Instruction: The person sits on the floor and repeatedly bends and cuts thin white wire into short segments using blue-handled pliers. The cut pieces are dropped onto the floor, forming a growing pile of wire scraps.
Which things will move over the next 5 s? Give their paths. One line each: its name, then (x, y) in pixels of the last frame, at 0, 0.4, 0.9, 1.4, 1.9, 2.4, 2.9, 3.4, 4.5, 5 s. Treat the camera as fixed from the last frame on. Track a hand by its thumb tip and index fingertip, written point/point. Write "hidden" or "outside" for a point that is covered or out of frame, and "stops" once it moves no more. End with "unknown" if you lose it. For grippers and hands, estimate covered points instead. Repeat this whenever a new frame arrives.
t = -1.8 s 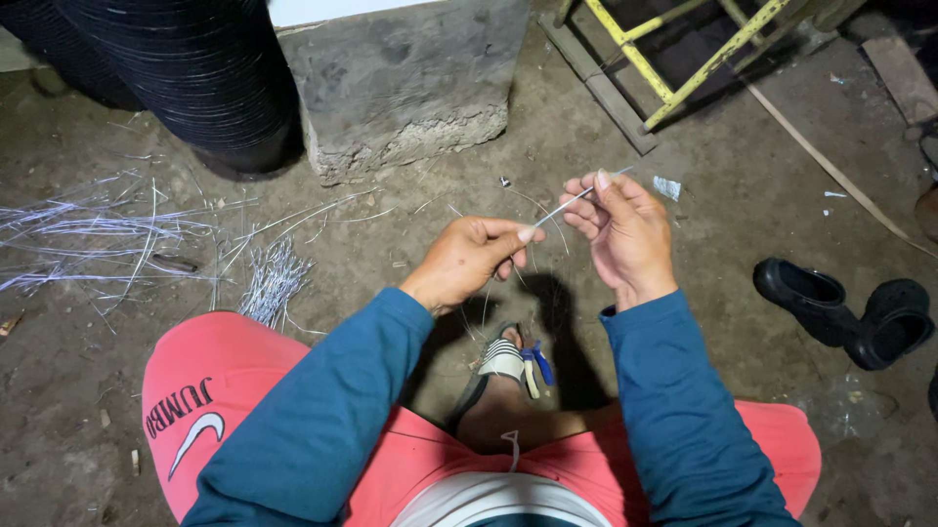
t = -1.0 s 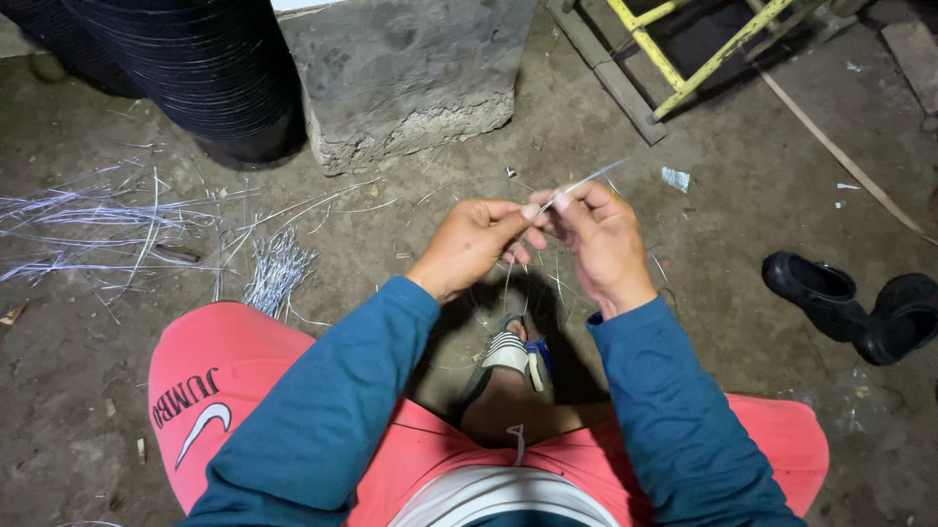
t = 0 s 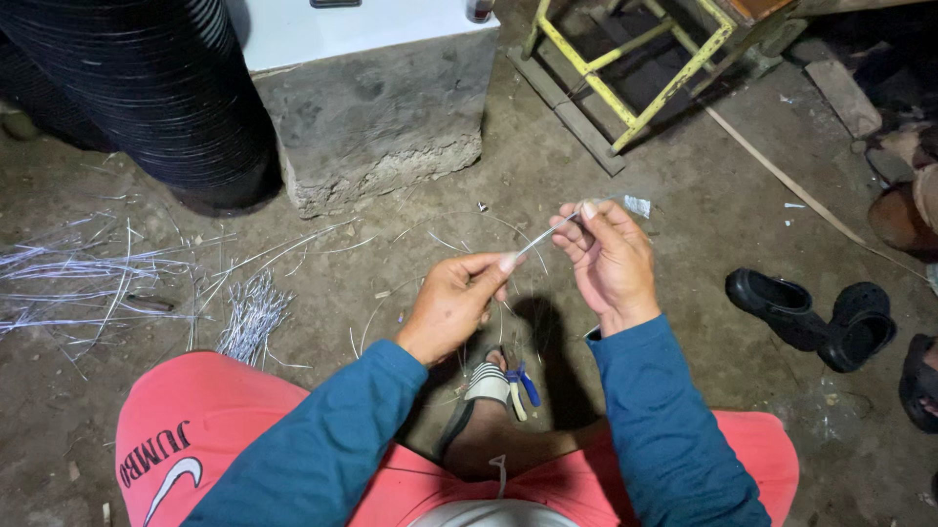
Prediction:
bunch of thin white wire strands: (536, 240) (529, 241) (522, 262) (521, 259) (517, 262) (507, 256) (481, 247) (477, 247) stops
blue-handled pliers: (520, 386) (520, 386) (520, 386) (520, 386) (520, 386) (520, 386) (520, 386) hidden (512, 368) (503, 368)
left hand: (509, 266)/(521, 264) (501, 262)/(511, 263) (513, 299)/(508, 277) (499, 277)/(506, 280) (500, 273)/(503, 277) (488, 269)/(489, 279) (451, 255)/(453, 266) (448, 249)/(452, 258) (449, 248)/(454, 261) (458, 246)/(461, 256)
right hand: (593, 210)/(586, 211) (577, 218)/(561, 214) (564, 236)/(553, 239) (569, 235)/(559, 239) (557, 239)/(547, 243) (542, 236)/(529, 239) (530, 405)/(535, 399) (526, 383)/(536, 382) (529, 379)/(536, 390) (515, 392)/(475, 386)

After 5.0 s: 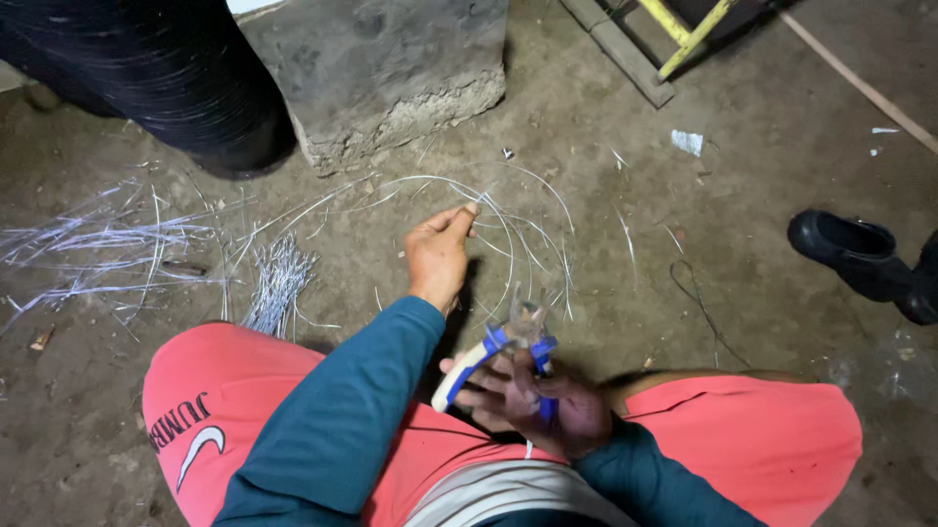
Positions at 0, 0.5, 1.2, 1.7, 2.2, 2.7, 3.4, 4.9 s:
bunch of thin white wire strands: (487, 205) (488, 201) (503, 218) (503, 216) (499, 215) (499, 216) (490, 227) (472, 253)
blue-handled pliers: (517, 346) (525, 295) (525, 271) (550, 278) (537, 265) (532, 259) (485, 269) (575, 302)
left hand: (471, 207)/(476, 217) (474, 204)/(479, 210) (510, 240)/(516, 239) (505, 230)/(510, 227) (503, 232)/(504, 229) (503, 236)/(502, 232) (458, 251)/(457, 251) (455, 241)/(455, 262)
right hand: (531, 371)/(488, 365) (533, 335)/(518, 329) (513, 292)/(512, 311) (541, 287)/(523, 292) (529, 286)/(535, 289) (526, 277)/(538, 280) (480, 282)/(492, 289) (582, 317)/(594, 315)

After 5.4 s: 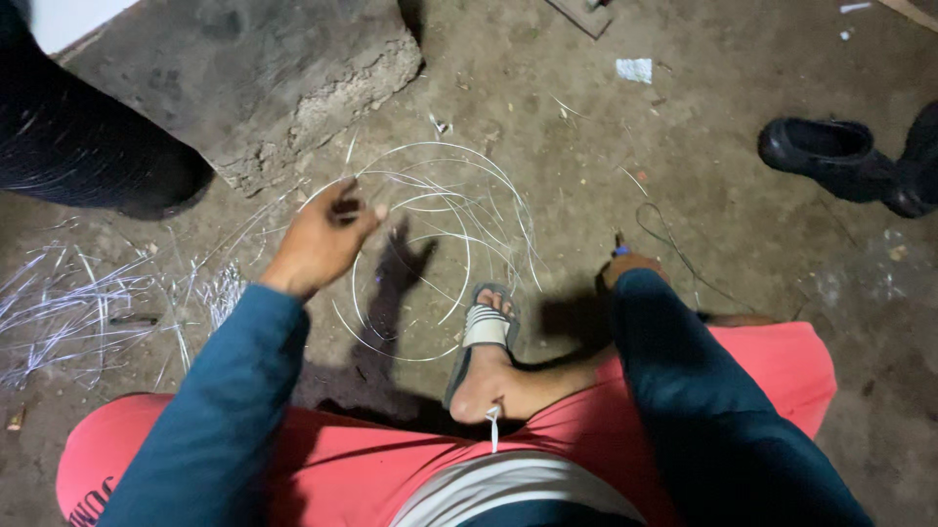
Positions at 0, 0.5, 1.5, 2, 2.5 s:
blue-handled pliers: (620, 250) (612, 295) hidden hidden hidden
left hand: (384, 211)/(350, 181) (197, 394)/(129, 357) outside (127, 460)/(107, 450) (211, 263)/(208, 246)
right hand: (610, 262)/(619, 263) (614, 296)/(628, 293) (458, 337)/(453, 328) (412, 146)/(407, 134) (397, 127)/(395, 125)

